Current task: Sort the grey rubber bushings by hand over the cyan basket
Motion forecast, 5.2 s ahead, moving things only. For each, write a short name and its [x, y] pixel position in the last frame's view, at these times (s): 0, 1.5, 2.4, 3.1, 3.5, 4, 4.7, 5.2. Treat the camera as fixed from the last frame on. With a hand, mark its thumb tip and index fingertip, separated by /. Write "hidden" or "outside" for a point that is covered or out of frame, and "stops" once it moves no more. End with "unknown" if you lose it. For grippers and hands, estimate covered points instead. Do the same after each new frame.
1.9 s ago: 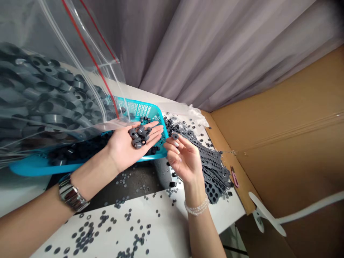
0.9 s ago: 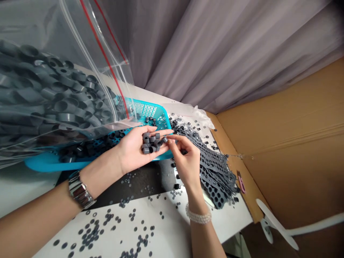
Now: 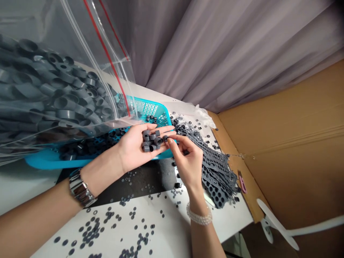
left hand: [158, 128]/[167, 124] [157, 128]/[167, 126] [167, 136]/[173, 128] [160, 130]/[167, 126] [157, 129]/[165, 126] [160, 131]/[168, 126] [160, 130]/[170, 131] [157, 129]/[168, 128]
right hand: [171, 140]/[169, 139] [163, 143]/[161, 145] [186, 139]/[187, 145] [194, 136]/[194, 140] [187, 139]/[184, 138] [169, 145]/[167, 135] [189, 146]/[187, 140] [185, 153]/[185, 151]

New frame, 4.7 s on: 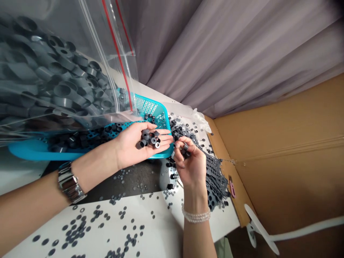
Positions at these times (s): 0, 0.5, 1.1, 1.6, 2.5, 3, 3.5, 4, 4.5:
small bunch of grey rubber bushings: [185, 152] [183, 160] [180, 155] [174, 158] hidden hidden [181, 154] [173, 155] [178, 154]
left hand: [158, 129]/[168, 131] [155, 127]/[165, 128] [165, 132]/[170, 131] [171, 136]/[173, 137] [155, 121]/[161, 121] [156, 126]/[161, 121] [159, 125]/[166, 124] [158, 121]/[167, 120] [154, 121]/[164, 121]
right hand: [186, 147]/[184, 141] [181, 154]/[181, 152] [177, 139]/[176, 140] [170, 140]/[171, 137] [175, 140]/[170, 134] [166, 142]/[162, 146] [184, 139]/[180, 149] [157, 146]/[156, 145] [183, 147]/[179, 143]

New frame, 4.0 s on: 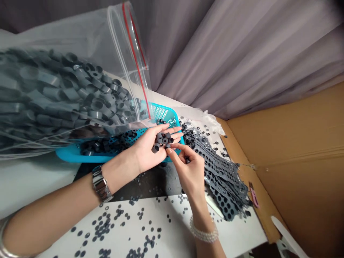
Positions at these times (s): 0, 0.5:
right hand: [171, 149]/[169, 149] [197, 151]/[192, 147]

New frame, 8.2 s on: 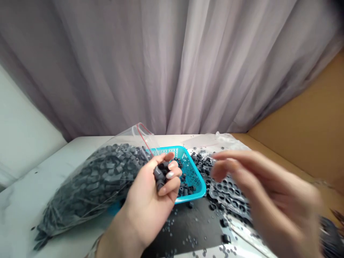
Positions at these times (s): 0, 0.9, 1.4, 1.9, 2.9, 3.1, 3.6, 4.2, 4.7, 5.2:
handful of grey rubber bushings: [162, 174] [178, 182] [177, 181] [177, 182] [178, 185] [179, 185] [179, 184] [182, 189] [183, 193] [183, 192]
small bunch of grey rubber bushings: hidden hidden hidden [207, 176] [206, 175] [211, 178] [217, 187] [216, 191] [216, 193] [216, 194]
left hand: [166, 159]/[167, 157] [183, 169]/[186, 167] [179, 167]/[185, 164] [180, 171]/[186, 168] [185, 172]/[191, 168] [185, 174]/[190, 169] [186, 173]/[190, 168] [191, 181]/[195, 168] [192, 180]/[195, 170] [191, 179]/[194, 172]

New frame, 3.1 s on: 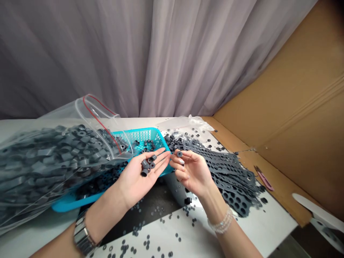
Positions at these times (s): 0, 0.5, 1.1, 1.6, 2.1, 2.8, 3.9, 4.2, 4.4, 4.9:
handful of grey rubber bushings: [148, 166] [148, 165] [151, 169] [151, 172] [151, 171] [152, 172] [152, 170] [155, 173] [152, 171] [146, 166]
small bunch of grey rubber bushings: [179, 154] [184, 161] [182, 165] [182, 167] [181, 168] [181, 168] [181, 166] [180, 166] [182, 163] [186, 165]
left hand: [154, 154]/[161, 149] [155, 153]/[161, 148] [159, 159]/[166, 147] [160, 158]/[165, 149] [160, 158]/[164, 151] [162, 158]/[164, 148] [157, 155]/[164, 151] [163, 160]/[159, 159] [160, 159]/[160, 155] [152, 154]/[161, 149]
right hand: [182, 152]/[184, 156] [185, 156]/[186, 156] [166, 160]/[165, 163] [178, 156]/[180, 160] [166, 164]/[166, 161] [166, 164]/[163, 157] [168, 160]/[162, 158] [166, 167]/[161, 168] [170, 162]/[168, 164] [182, 156]/[178, 155]

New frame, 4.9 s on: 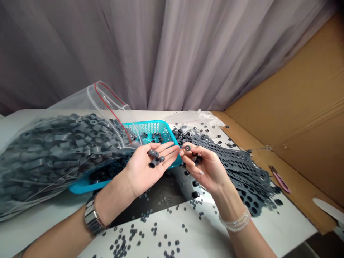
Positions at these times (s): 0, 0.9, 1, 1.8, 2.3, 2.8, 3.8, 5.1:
handful of grey rubber bushings: [155, 158] [156, 159] [156, 160] [153, 158] [156, 157] [158, 158] [159, 158] [162, 159]
small bunch of grey rubber bushings: [197, 158] [186, 167] [188, 166] [191, 160] [184, 166] [189, 167] hidden [192, 163]
left hand: [162, 146]/[170, 141] [161, 144]/[168, 136] [161, 146]/[169, 136] [159, 146]/[168, 139] [160, 144]/[169, 138] [161, 145]/[171, 139] [162, 150]/[169, 137] [169, 149]/[171, 142]
right hand: [192, 150]/[188, 148] [167, 162]/[166, 158] [169, 160]/[167, 159] [187, 150]/[184, 152] [169, 160]/[165, 158] [178, 153]/[179, 157] [178, 150]/[172, 151] [183, 146]/[186, 153]

